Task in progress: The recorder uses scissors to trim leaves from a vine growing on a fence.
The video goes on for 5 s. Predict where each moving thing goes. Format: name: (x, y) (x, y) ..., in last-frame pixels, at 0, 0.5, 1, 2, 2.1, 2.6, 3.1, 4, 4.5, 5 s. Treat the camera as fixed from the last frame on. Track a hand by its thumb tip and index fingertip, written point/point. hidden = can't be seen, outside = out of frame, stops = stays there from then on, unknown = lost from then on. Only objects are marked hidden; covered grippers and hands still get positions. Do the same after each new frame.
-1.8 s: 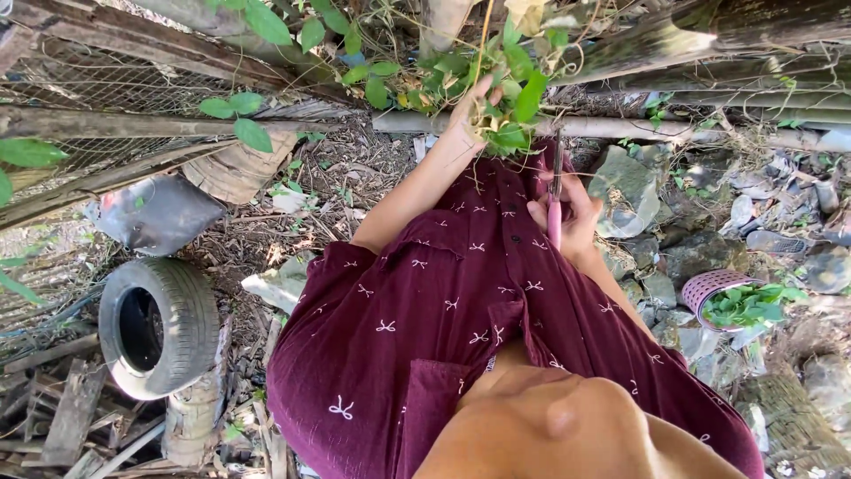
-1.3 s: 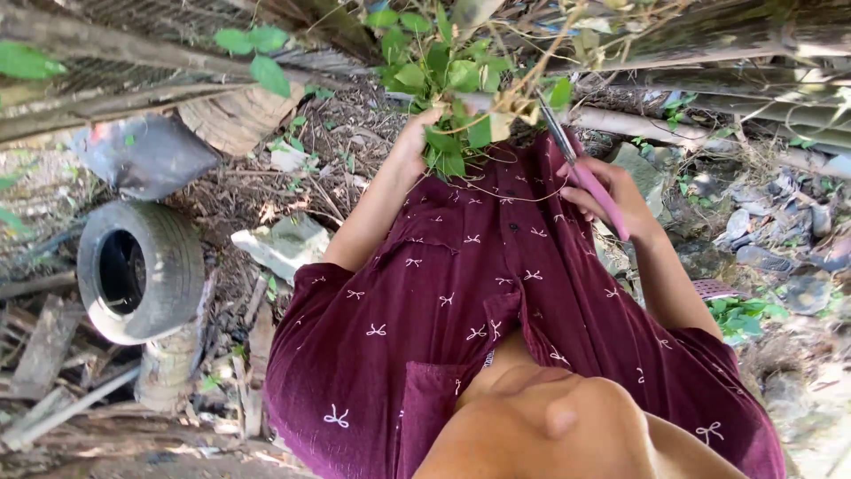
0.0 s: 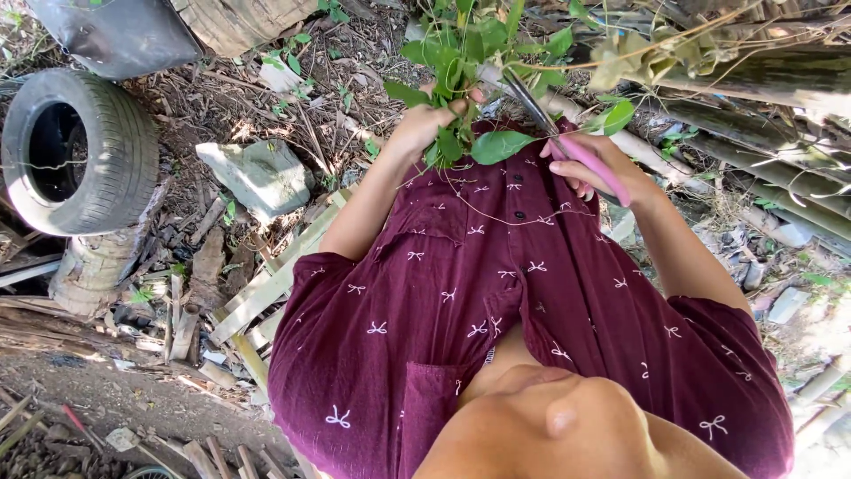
pink-handled scissors: (564, 141) (556, 145) (561, 155) (566, 153) (567, 154) (555, 143) (552, 138) (551, 164) (607, 186) (639, 199)
bunch of green vine leaves: (455, 90) (454, 104) (456, 106) (450, 103) (447, 108) (450, 117) (445, 118) (431, 111) (515, 55) (620, 68)
left hand: (465, 105)/(465, 86) (464, 114)/(469, 101) (467, 120)/(474, 106) (463, 112)/(472, 102) (467, 110)/(479, 110) (472, 120)/(484, 121) (457, 126)/(472, 121) (452, 113)/(463, 113) (552, 39)/(556, 16) (644, 38)/(655, 2)
right hand: (553, 167)/(545, 159) (544, 172)/(544, 163) (550, 180)/(545, 173) (561, 183)/(554, 173) (562, 181)/(551, 171) (546, 172)/(539, 162) (538, 167)/(536, 158) (538, 186)/(555, 158) (578, 204)/(596, 167) (603, 213)/(631, 180)

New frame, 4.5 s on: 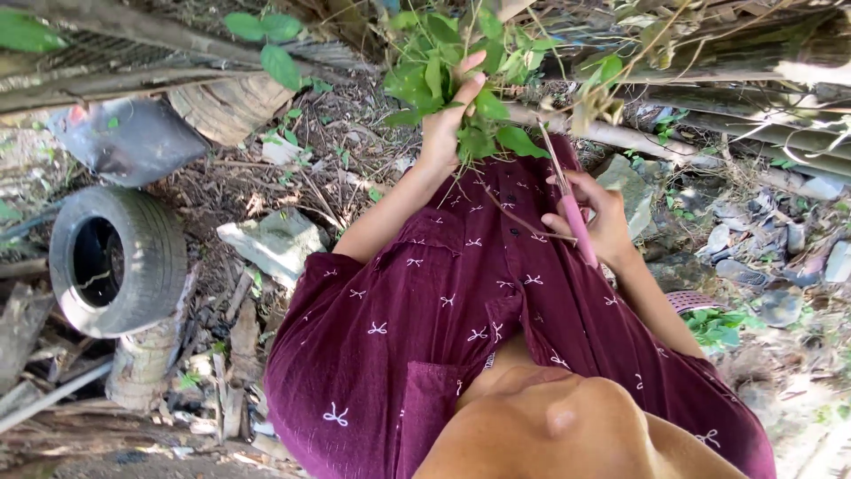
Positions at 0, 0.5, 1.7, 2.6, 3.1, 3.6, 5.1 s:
pink-handled scissors: (566, 196) (601, 202) (510, 155) (503, 152) (511, 155) (586, 183) (557, 178)
bunch of green vine leaves: (455, 101) (549, 91) (424, 135) (428, 137) (426, 138) (483, 125) (460, 131)
left hand: (482, 81)/(482, 61) (561, 64)/(565, 31) (452, 131)/(452, 132) (457, 138)/(456, 137) (457, 140)/(456, 138) (509, 122)/(511, 126) (477, 131)/(482, 138)
right hand: (545, 217)/(552, 181) (572, 220)/(589, 186) (505, 188)/(505, 154) (498, 181)/(497, 154) (509, 181)/(509, 153) (566, 204)/(577, 184) (552, 206)/(554, 180)

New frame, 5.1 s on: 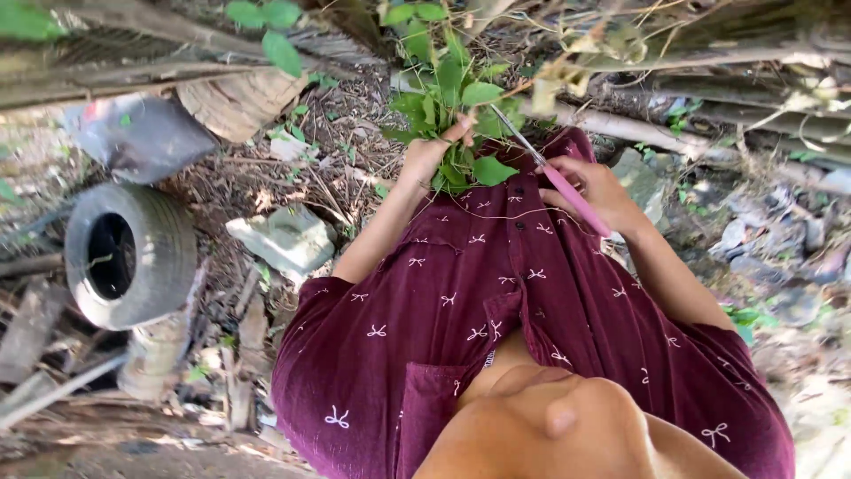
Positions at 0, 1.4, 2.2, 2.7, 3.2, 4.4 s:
pink-handled scissors: (547, 168) (559, 158) (595, 177) (573, 168) (560, 153) (546, 155)
bunch of green vine leaves: (447, 122) (449, 121) (543, 90) (457, 126) (437, 137) (429, 163)
left hand: (464, 122)/(470, 129) (461, 105)/(464, 103) (527, 45)/(522, 71) (459, 102)/(468, 106) (455, 126)/(455, 123) (448, 160)/(443, 161)
right hand: (541, 197)/(543, 170) (549, 188)/(551, 157) (578, 197)/(589, 177) (565, 196)/(566, 164) (546, 184)/(553, 148) (539, 185)/(537, 171)

